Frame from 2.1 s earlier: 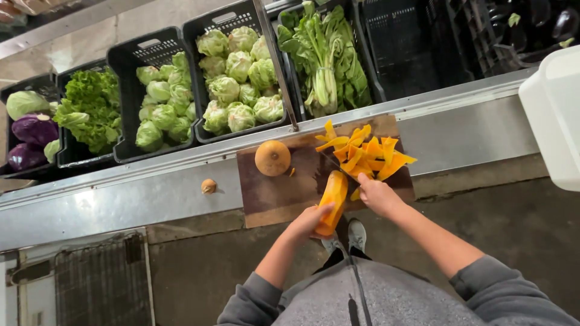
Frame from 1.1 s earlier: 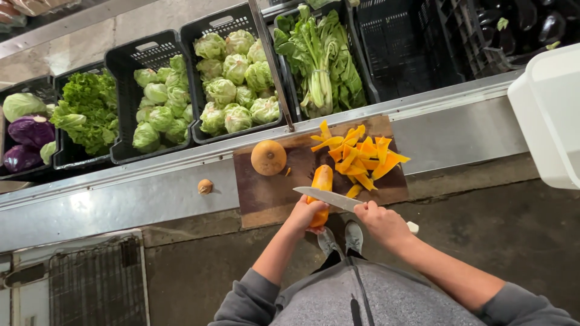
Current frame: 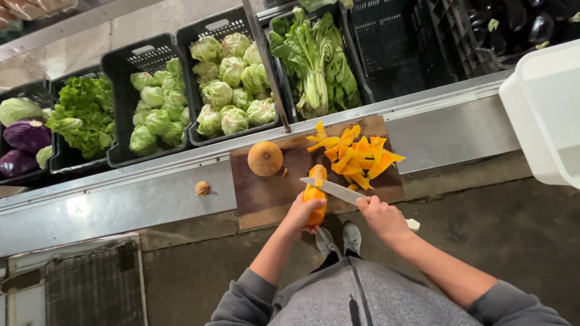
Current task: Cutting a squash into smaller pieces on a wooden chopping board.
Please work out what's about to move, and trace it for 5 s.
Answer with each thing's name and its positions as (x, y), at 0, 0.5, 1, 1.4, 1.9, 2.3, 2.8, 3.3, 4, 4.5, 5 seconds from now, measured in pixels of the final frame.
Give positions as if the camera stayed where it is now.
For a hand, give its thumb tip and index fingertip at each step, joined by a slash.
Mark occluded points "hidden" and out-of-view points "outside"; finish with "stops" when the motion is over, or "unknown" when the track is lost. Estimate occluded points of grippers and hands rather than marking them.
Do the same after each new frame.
large knife with white handle: (348, 195) (323, 180) (341, 188) (345, 188) (340, 177) (341, 200) (340, 201) (328, 188) (344, 193) (325, 178) (346, 171)
long peeled orange squash piece: (315, 195) (316, 195) (328, 203) (320, 199) (321, 201) (324, 191) (323, 193) (323, 194) (320, 190) (319, 190) (312, 192)
left hand: (323, 200)/(317, 194) (324, 200)/(319, 194) (331, 206)/(328, 199) (326, 204)/(320, 196) (329, 211)/(315, 200) (328, 213)/(308, 189) (330, 209)/(313, 195) (332, 209)/(307, 187) (330, 203)/(309, 195) (331, 202)/(309, 197) (318, 199)/(313, 194)
right hand: (370, 205)/(370, 202) (343, 192)/(342, 187) (359, 200)/(359, 196) (365, 200)/(366, 197) (349, 188)/(350, 181) (364, 214)/(362, 208) (361, 214)/(361, 210) (350, 202)/(349, 197) (363, 206)/(364, 202) (344, 188)/(344, 184) (355, 188)/(359, 179)

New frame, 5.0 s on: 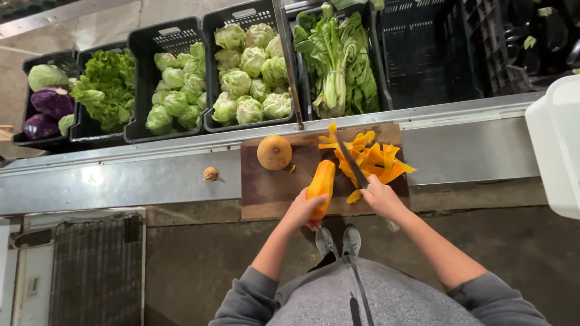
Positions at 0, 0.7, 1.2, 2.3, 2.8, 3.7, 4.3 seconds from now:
large knife with white handle: (356, 172) (285, 160) (256, 163) (286, 145) (344, 140) (267, 140) (265, 141)
long peeled orange squash piece: (320, 189) (264, 172) (253, 172) (250, 170) (250, 170) (258, 157) (255, 158)
small round squash stem end: (210, 174) (210, 174) (210, 174) (217, 170) (326, 177) (378, 164) (378, 164)
left hand: (325, 196)/(321, 191) (274, 194)/(257, 168) (266, 187)/(242, 169) (232, 178)/(227, 171) (329, 186)/(331, 180) (272, 179)/(248, 172) (270, 182)/(250, 168)
right hand: (363, 190)/(368, 182) (285, 182)/(283, 167) (257, 181)/(258, 172) (286, 168)/(287, 163) (347, 157)/(350, 158) (271, 144)/(279, 152) (268, 144)/(277, 152)

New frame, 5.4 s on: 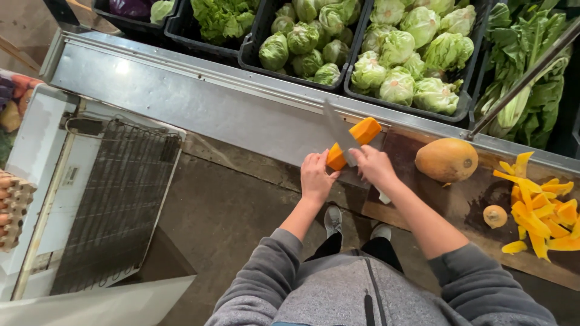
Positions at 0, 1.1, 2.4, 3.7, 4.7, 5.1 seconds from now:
large knife with white handle: (346, 143) (352, 132) (360, 156) (353, 161) stops
left hand: (339, 174)/(327, 149) (335, 174)/(337, 121) (373, 141)/(364, 124) (358, 146)/(359, 131) (368, 138)/(369, 126) (330, 151)/(346, 142)
right hand: (352, 150)/(355, 158) (356, 140)/(363, 150) (361, 153)/(365, 161) (354, 160)/(359, 167) (358, 165)/(363, 177) (359, 164)/(364, 176)

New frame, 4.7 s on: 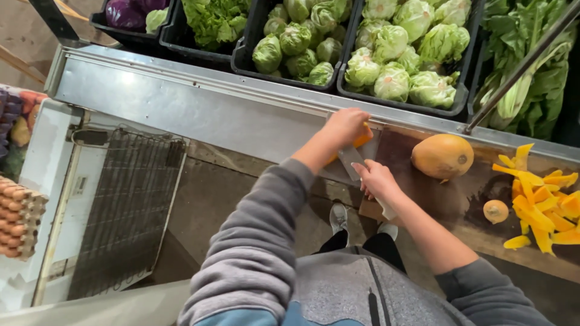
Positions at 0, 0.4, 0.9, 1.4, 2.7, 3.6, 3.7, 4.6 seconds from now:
large knife with white handle: (353, 163) (351, 160) (351, 158) (351, 156) (559, 223) (547, 226) (533, 228) (475, 213)
round unpeeled squash half: (442, 156) (442, 156) (442, 156) (442, 156) (442, 156) (442, 156) (442, 156) (439, 169)
left hand: (363, 137)/(364, 125) (325, 153)/(341, 142) (327, 153)/(333, 146) (326, 146)/(325, 144) (500, 210)/(527, 184) (476, 212)/(498, 178) (477, 216)/(499, 178) (416, 195)/(425, 144)
right hand: (354, 164)/(360, 176) (355, 164)/(362, 175) (356, 162)/(361, 174) (357, 162)/(362, 173) (560, 242)/(550, 251) (547, 249)/(552, 252) (535, 251)/(535, 261) (480, 238)/(489, 233)

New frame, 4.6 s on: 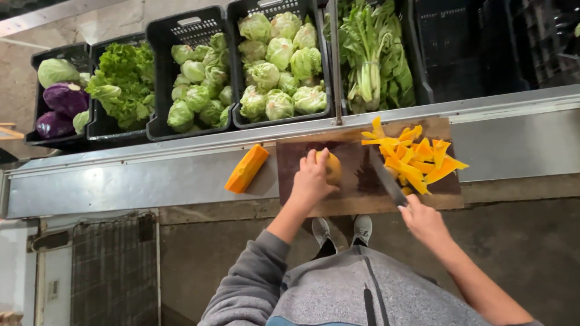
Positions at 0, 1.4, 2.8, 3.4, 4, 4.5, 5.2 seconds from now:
large knife with white handle: (391, 187) (356, 179) (345, 179) (341, 178) (342, 181) (343, 182) (347, 186)
round unpeeled squash half: (325, 168) (326, 180) (319, 184) stops
left hand: (336, 191)/(324, 148) (340, 203)/(317, 162) (331, 210)/(314, 165) (333, 211)/(315, 166) (325, 201)/(316, 168) (327, 205)/(316, 168) (328, 210)/(313, 168)
right hand: (401, 207)/(408, 201) (367, 201)/(373, 192) (360, 201)/(369, 195) (354, 198)/(362, 193) (364, 196)/(366, 196) (356, 203)/(362, 196) (357, 207)/(365, 201)

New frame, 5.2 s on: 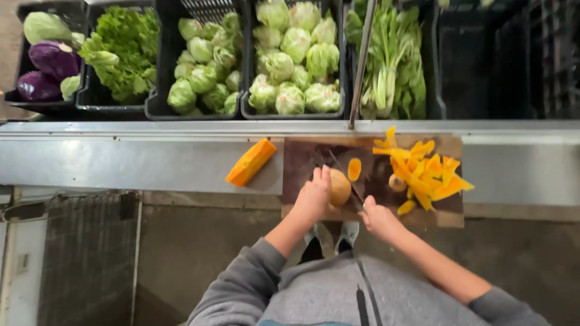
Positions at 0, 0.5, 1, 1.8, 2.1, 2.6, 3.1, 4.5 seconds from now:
left hand: (335, 213)/(325, 169) (334, 217)/(316, 173) (324, 209)/(328, 166) (323, 209)/(324, 168) (322, 207)/(324, 169) (322, 209)/(324, 169) (322, 208)/(322, 169) (339, 215)/(320, 173)
right hand: (361, 212)/(370, 207) (367, 221)/(376, 215) (367, 221)/(376, 216) (365, 207)/(368, 206) (367, 210)/(367, 206) (356, 197)/(362, 208) (361, 210)/(365, 204) (370, 215)/(371, 210)

